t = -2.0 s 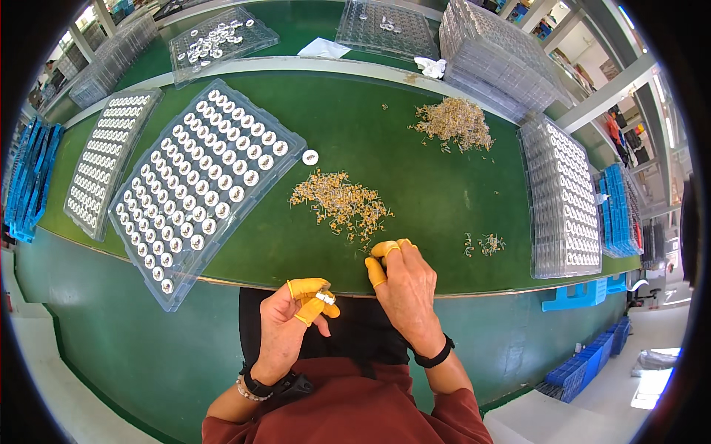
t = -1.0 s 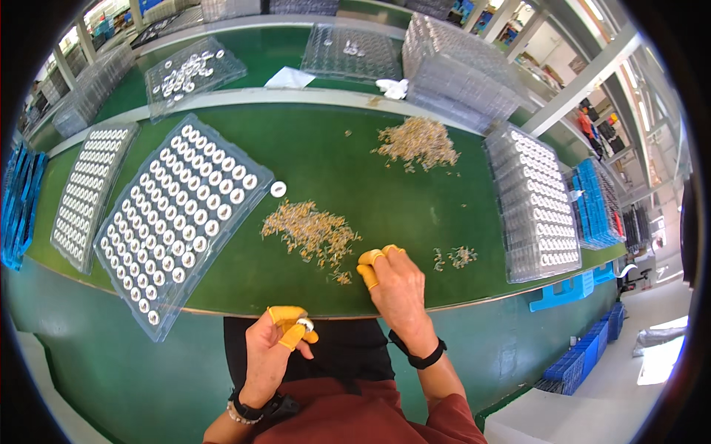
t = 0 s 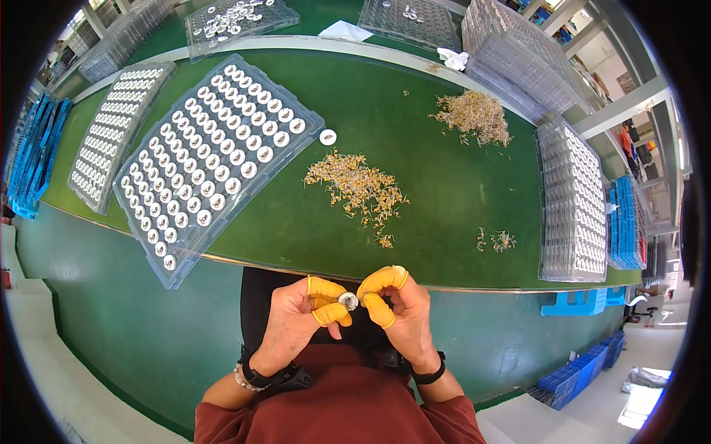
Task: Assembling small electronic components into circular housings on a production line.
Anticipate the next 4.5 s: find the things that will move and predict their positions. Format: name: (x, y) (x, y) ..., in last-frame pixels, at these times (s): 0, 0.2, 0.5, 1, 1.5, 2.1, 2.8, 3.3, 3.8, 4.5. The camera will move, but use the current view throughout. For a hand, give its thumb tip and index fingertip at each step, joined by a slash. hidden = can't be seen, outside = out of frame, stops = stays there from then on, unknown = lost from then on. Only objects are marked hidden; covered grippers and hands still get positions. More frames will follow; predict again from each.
white circular housing: (348, 301) (347, 303) (348, 304) (344, 303) (283, 299) (187, 235) (192, 233) stops
white circular housing: (170, 235) (170, 235) (170, 235) (170, 235) (170, 235) (171, 229) (173, 223) (207, 242) (314, 272) (332, 281)
left hand: (343, 306)/(345, 294) (343, 307)/(344, 295) (342, 307)/(345, 297) (343, 311)/(343, 299) (282, 296)/(283, 287) (194, 232)/(184, 227) (180, 234)/(170, 230) (202, 249)/(195, 238) (309, 276)/(308, 262) (327, 284)/(330, 267)
right hand: (364, 296)/(367, 290) (360, 299)/(363, 292) (357, 298)/(361, 292) (351, 306)/(359, 299) (384, 277)/(391, 268) (404, 247)/(408, 238) (422, 242)/(422, 235) (416, 237)/(423, 227) (416, 243)/(421, 232) (434, 249)/(439, 240)

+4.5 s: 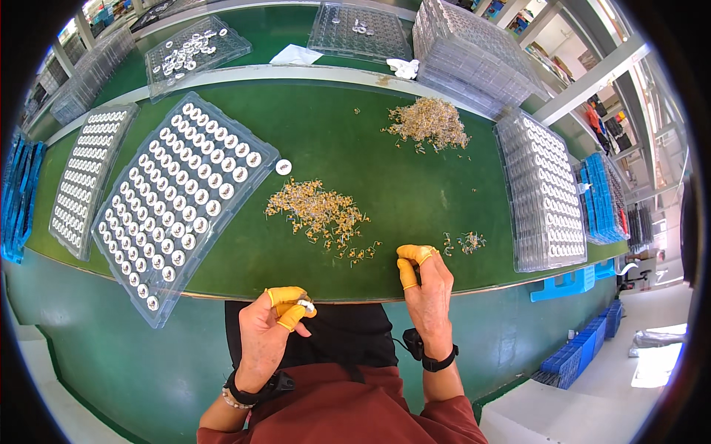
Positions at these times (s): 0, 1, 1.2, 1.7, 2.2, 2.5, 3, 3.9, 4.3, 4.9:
white circular housing: (306, 305) (320, 312) (325, 312) (330, 317) (325, 319) (325, 318) (318, 314) (321, 307) (330, 309) (332, 312)
left hand: (302, 308)/(302, 292) (317, 314)/(316, 301) (320, 316)/(320, 302) (326, 320)/(325, 308) (321, 321)/(321, 313) (322, 321)/(321, 312) (316, 321)/(313, 302) (318, 309)/(323, 293) (327, 315)/(328, 302) (329, 319)/(328, 304)
right hand: (402, 261)/(404, 251) (391, 245)/(400, 243) (400, 251)/(406, 247) (362, 295)/(365, 289) (340, 315)/(344, 308) (336, 313)/(342, 309) (325, 317)/(334, 306) (387, 261)/(388, 250) (382, 262)/(383, 252) (376, 277)/(372, 270)

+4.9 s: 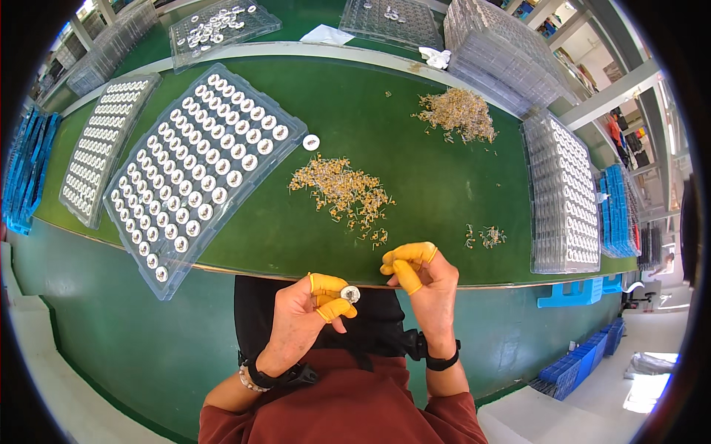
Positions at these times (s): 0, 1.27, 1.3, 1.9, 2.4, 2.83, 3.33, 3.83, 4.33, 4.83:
white circular housing: (350, 294) (343, 308) (340, 305) (221, 287) (153, 262) (172, 259) stops
white circular housing: (152, 234) (152, 234) (152, 234) (152, 234) (152, 234) (152, 234) (158, 235) (241, 275) (332, 291) (327, 294)
left hand: (345, 301)/(346, 286) (335, 309)/(336, 299) (332, 307)/(334, 296) (223, 288)/(226, 280) (157, 258)/(154, 254) (174, 258)/(169, 252) (155, 237)/(149, 232) (238, 277)/(231, 264) (326, 294)/(327, 284) (322, 297)/(323, 286)
right hand: (397, 262)/(393, 254) (354, 301)/(361, 285) (359, 295)/(365, 279) (393, 230)/(399, 227) (406, 232)/(410, 228) (414, 234)/(410, 223) (409, 248)/(410, 243) (355, 280)/(362, 268) (344, 289)/(348, 279) (342, 287)/(347, 286)

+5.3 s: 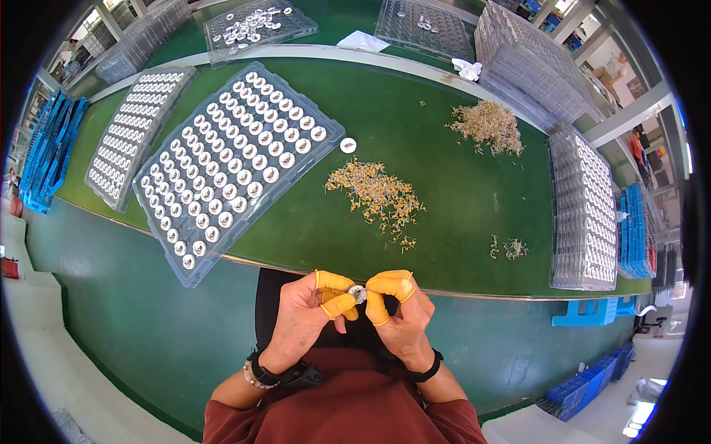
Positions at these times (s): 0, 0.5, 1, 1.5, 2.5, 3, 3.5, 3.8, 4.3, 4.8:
white circular housing: (357, 294) (354, 292) (356, 294) (342, 279) (367, 291) (368, 293) (366, 294) (368, 296) stops
right hand: (368, 290)/(375, 283) (362, 292)/(366, 288) (361, 296)/(368, 288) (407, 260)/(413, 248) (420, 257)/(423, 251) (425, 260)/(430, 252) (435, 251)/(440, 245) (440, 255)/(446, 247) (439, 249)/(445, 240) (405, 283)/(411, 276)

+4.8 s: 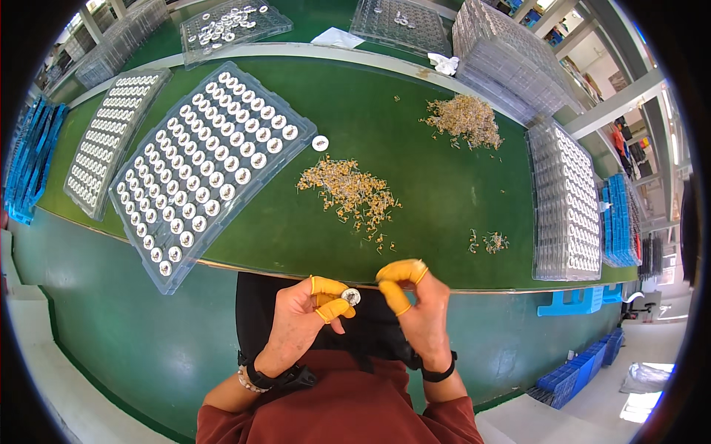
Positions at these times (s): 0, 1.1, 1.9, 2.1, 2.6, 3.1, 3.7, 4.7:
white circular housing: (351, 296) (344, 302) (169, 262) (148, 242) (162, 243) stops
white circular housing: (150, 215) (150, 215) (150, 215) (150, 215) (150, 215) (150, 215) (151, 217) (330, 294)
left hand: (343, 301)/(347, 289) (343, 309)/(344, 296) (177, 263)/(174, 255) (154, 241)/(149, 236) (167, 241)/(163, 233) (169, 241)/(164, 237) (155, 219)/(147, 214) (323, 301)/(325, 286)
right hand: (384, 282)/(389, 274) (354, 303)/(357, 296) (407, 249)/(414, 244) (408, 242)/(415, 241) (419, 239)/(422, 239) (427, 240)/(428, 239) (425, 245)/(430, 243) (342, 291)/(347, 284)

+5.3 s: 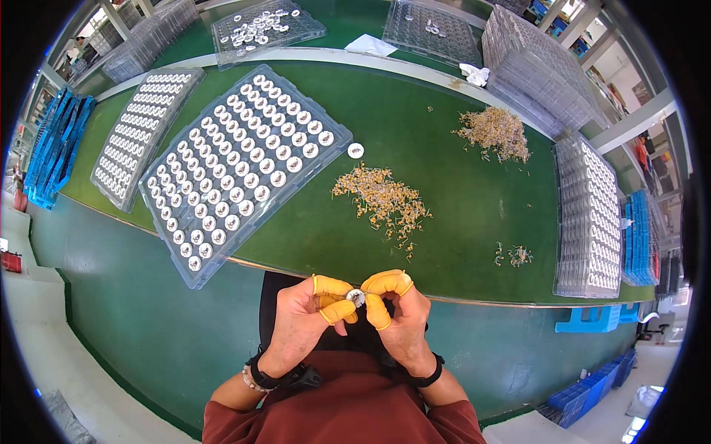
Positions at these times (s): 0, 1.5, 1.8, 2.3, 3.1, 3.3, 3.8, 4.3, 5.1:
white circular housing: (355, 297) (368, 297) (370, 301) (368, 302) (251, 263) (180, 239) (189, 223) stops
white circular housing: (176, 201) (176, 201) (176, 201) (176, 201) (176, 201) (176, 201) (176, 201) (178, 199) (271, 259)
left hand: (350, 302)/(351, 290) (363, 298)/(368, 282) (364, 307)/(365, 293) (365, 309)/(367, 296) (252, 263)/(249, 253) (181, 237)/(178, 232) (192, 221)/(188, 217) (181, 202)/(173, 195) (264, 258)/(261, 245)
right hand: (363, 295)/(373, 288) (398, 290)/(400, 282) (379, 298)/(383, 291) (375, 301)/(382, 298) (421, 254)/(428, 249) (424, 255)/(431, 252) (424, 256)/(431, 251) (429, 261)/(429, 247) (430, 254)/(433, 247)

